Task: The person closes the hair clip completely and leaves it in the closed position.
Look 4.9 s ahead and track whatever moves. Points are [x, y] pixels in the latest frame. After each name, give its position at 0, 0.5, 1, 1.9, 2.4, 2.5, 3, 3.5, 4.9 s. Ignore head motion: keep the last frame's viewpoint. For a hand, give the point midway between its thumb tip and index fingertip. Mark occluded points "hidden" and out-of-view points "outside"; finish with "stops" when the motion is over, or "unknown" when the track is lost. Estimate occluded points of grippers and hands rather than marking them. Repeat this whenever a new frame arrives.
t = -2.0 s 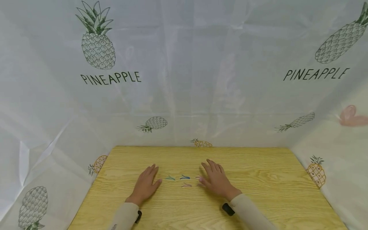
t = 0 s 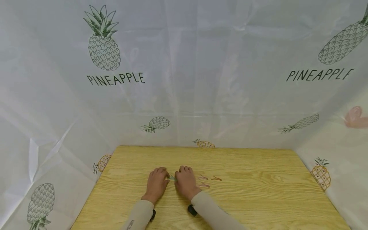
left hand: [169, 183] [169, 180] [170, 185] [166, 187] [166, 186] [166, 186] [167, 184] [167, 183] [186, 190]
right hand: [177, 183] [177, 183] [176, 185] [171, 186] [171, 185] [171, 185] [170, 185] [170, 184] [192, 189]

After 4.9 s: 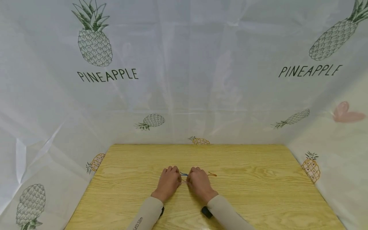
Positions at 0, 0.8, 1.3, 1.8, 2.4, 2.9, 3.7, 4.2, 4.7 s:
lilac-pink hair clip: [184, 182] [181, 184] [177, 189] [175, 190] [167, 188] [163, 186] [160, 185] [164, 185] hidden
left hand: [181, 186] [178, 189] [175, 194] [172, 194] [166, 192] [161, 190] [160, 188] [164, 186] [174, 178]
right hand: [188, 186] [183, 186] [179, 192] [176, 194] [169, 192] [165, 189] [162, 189] [171, 182] [184, 177]

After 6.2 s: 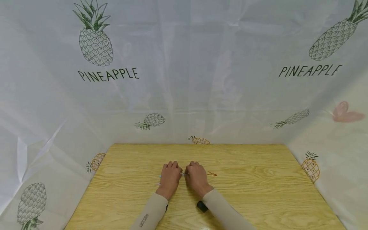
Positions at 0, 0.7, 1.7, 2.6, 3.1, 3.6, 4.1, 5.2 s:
dark blue hair clip: [183, 174] [182, 179] [185, 186] [185, 184] [183, 179] stops
left hand: [182, 176] [180, 183] [183, 191] [183, 188] [181, 183] [181, 181] [180, 181] [190, 183]
right hand: [186, 177] [186, 182] [187, 191] [186, 188] [185, 183] [183, 180] [182, 181] [197, 179]

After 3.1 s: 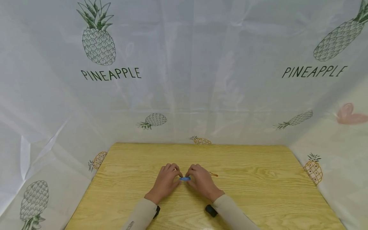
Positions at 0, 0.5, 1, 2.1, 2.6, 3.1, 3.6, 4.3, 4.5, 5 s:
lilac-pink hair clip: hidden hidden hidden hidden [200, 181] [200, 181] [198, 182] [190, 188] [189, 191] [186, 193]
left hand: [183, 183] [182, 181] [181, 181] [191, 183] [198, 184] [199, 186] [196, 185] [188, 193] [187, 195] [185, 197]
right hand: [186, 183] [184, 180] [183, 181] [198, 180] [203, 182] [204, 184] [202, 186] [192, 193] [191, 195] [188, 197]

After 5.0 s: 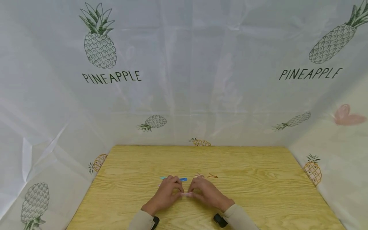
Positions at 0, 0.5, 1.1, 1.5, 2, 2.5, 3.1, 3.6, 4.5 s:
lilac-pink hair clip: [186, 194] [183, 190] [180, 188] [179, 187] [179, 187] [184, 187] hidden hidden hidden
left hand: [185, 199] [182, 194] [179, 191] [179, 190] [179, 191] [183, 187] [195, 181] [197, 181] [194, 182]
right hand: [188, 199] [185, 194] [182, 191] [182, 190] [182, 190] [190, 184] [205, 178] [203, 179] [199, 182]

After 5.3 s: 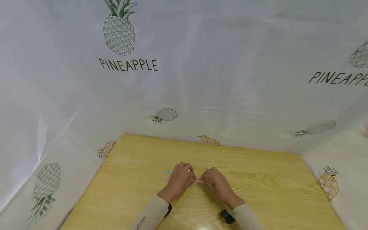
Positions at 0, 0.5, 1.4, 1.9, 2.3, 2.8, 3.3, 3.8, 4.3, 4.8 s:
left hand: [196, 185] [198, 183] [199, 180] [200, 180] [201, 181] [201, 181] [211, 187] [217, 190] [217, 182] [217, 181]
right hand: [201, 185] [201, 185] [203, 181] [203, 181] [203, 181] [205, 181] [221, 184] [228, 189] [229, 185] [223, 181]

